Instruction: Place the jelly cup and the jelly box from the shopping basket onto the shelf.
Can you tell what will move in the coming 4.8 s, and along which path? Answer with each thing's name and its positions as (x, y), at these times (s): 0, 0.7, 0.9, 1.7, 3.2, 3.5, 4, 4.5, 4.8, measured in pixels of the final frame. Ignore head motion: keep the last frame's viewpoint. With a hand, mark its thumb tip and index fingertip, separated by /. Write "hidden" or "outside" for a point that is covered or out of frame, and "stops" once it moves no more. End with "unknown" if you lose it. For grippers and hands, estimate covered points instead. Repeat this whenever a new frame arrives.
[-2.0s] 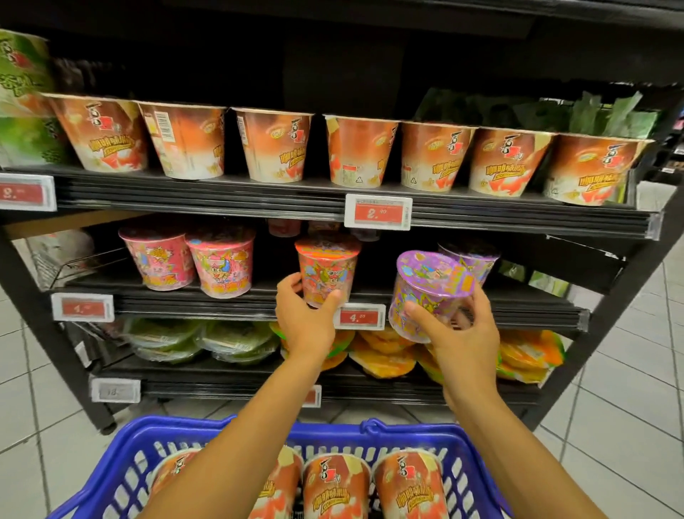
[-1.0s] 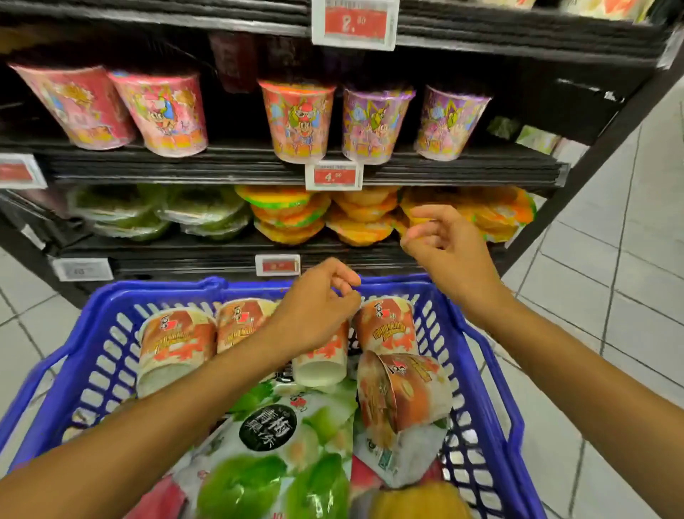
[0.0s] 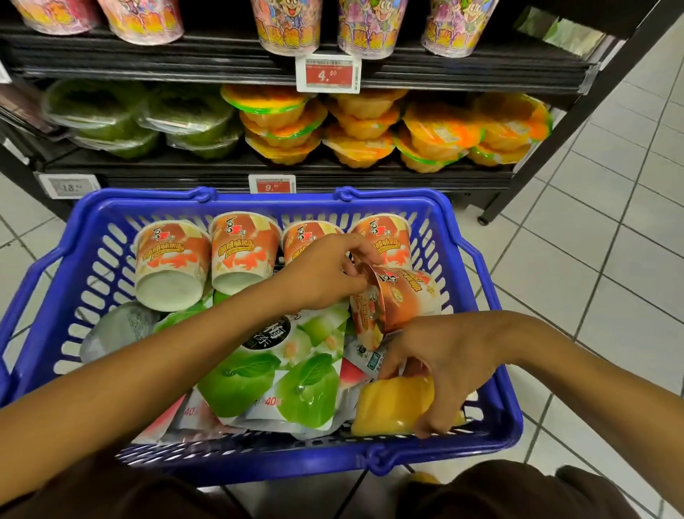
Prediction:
yellow-orange jelly box: (404, 405) (389, 277) (398, 214) (463, 143) (456, 108) stops
orange and cream jelly cup: (395, 303) (395, 303) (395, 303) (395, 303) (395, 303) (389, 304) (405, 306) (415, 232) (409, 205)
left hand: (363, 283)/(382, 263) (352, 192)/(368, 223) (357, 163)/(385, 186) (458, 146)/(446, 143) (382, 165)/(386, 149) (337, 229)/(364, 220) (357, 230)/(373, 220) (366, 242)/(358, 234) (408, 251)/(394, 261)
right hand: (396, 387)/(370, 374) (422, 211)/(403, 228) (445, 185)/(418, 200) (484, 157)/(472, 158) (447, 160)/(433, 149) (402, 330)/(354, 260) (421, 323)/(376, 253) (429, 246)/(417, 199) (411, 209)/(421, 171)

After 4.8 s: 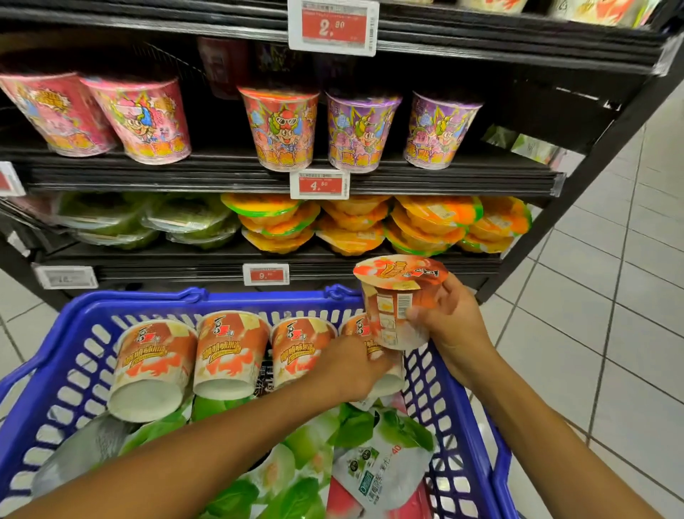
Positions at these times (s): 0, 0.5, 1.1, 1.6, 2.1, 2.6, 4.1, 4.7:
orange and cream jelly cup: (399, 302) (413, 273) (395, 191) hidden hidden hidden hidden hidden
orange and cream jelly cup: (372, 353) (329, 340) (64, 152) hidden hidden hidden hidden hidden
left hand: (400, 351)/(386, 360) (326, 365)/(322, 367) (72, 208)/(123, 204) unknown
right hand: (399, 316)/(408, 273) (454, 258)/(406, 252) (431, 99)/(362, 174) unknown

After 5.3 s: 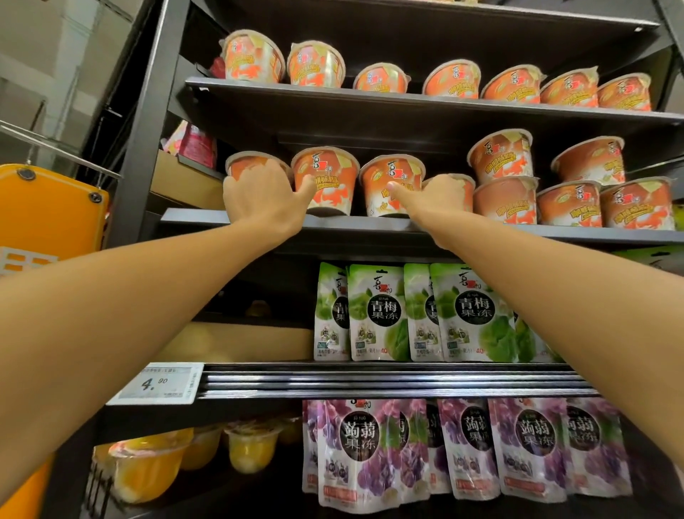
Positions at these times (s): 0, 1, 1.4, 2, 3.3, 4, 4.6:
orange and cream jelly cup: hidden hidden hidden hidden hidden (580, 414) (450, 114)
orange and cream jelly cup: hidden hidden hidden hidden hidden outside (331, 280)
left hand: (309, 168)/(281, 197) outside unknown
right hand: (391, 180)/(417, 194) outside unknown

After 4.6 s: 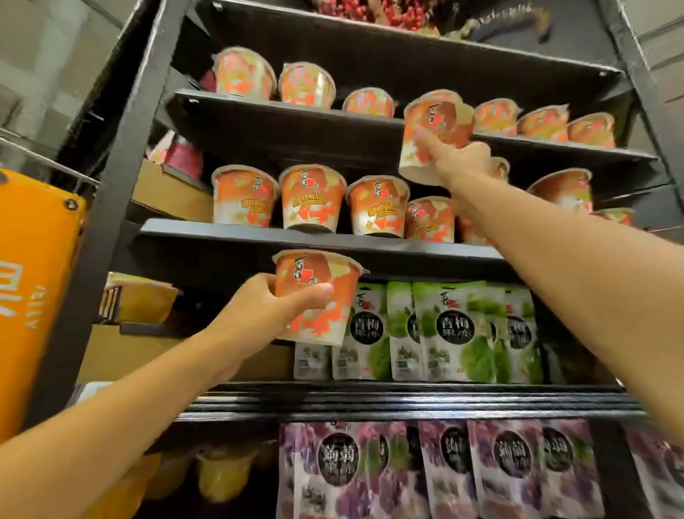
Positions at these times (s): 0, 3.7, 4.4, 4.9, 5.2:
orange and cream jelly cup: (435, 139) (405, 159) stops
orange and cream jelly cup: (315, 296) (353, 150) hidden hidden hidden
left hand: (332, 284)/(312, 284) (352, 116)/(309, 130) outside unknown
right hand: (419, 121)/(454, 146) (423, 213)/(422, 225) outside unknown

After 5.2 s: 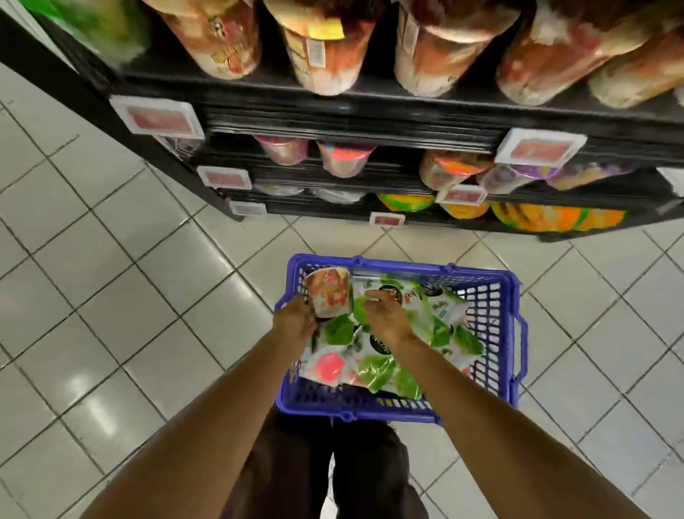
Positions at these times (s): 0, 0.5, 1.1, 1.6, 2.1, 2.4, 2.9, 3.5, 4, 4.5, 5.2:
left hand: (303, 303)/(308, 303) (334, 298)/(334, 290) unknown
right hand: (366, 305)/(363, 295) (347, 291)/(347, 302) unknown

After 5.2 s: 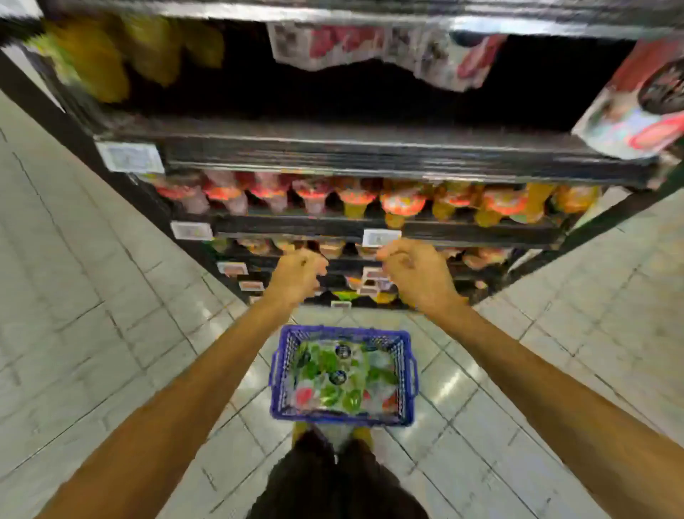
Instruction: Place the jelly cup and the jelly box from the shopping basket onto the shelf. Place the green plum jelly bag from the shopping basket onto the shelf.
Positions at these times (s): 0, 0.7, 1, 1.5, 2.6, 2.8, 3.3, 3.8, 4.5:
green plum jelly bag: hidden (340, 382) (343, 385) (345, 388) (330, 323) (330, 281) (356, 33) hidden hidden
green plum jelly bag: hidden hidden hidden (362, 391) (403, 342) (436, 308) outside hidden hidden
left hand: (319, 262)/(325, 272) (321, 385)/(321, 387) (341, 388)/(324, 372) (347, 397)/(337, 389) (334, 336)/(328, 322) (333, 300)/(329, 280) (349, 103)/(339, 45) unknown
right hand: (389, 256)/(383, 268) (359, 388)/(360, 390) (352, 393)/(357, 396) (355, 394)/(359, 391) (386, 361)/(395, 350) (411, 336)/(420, 318) (628, 239)/outside unknown

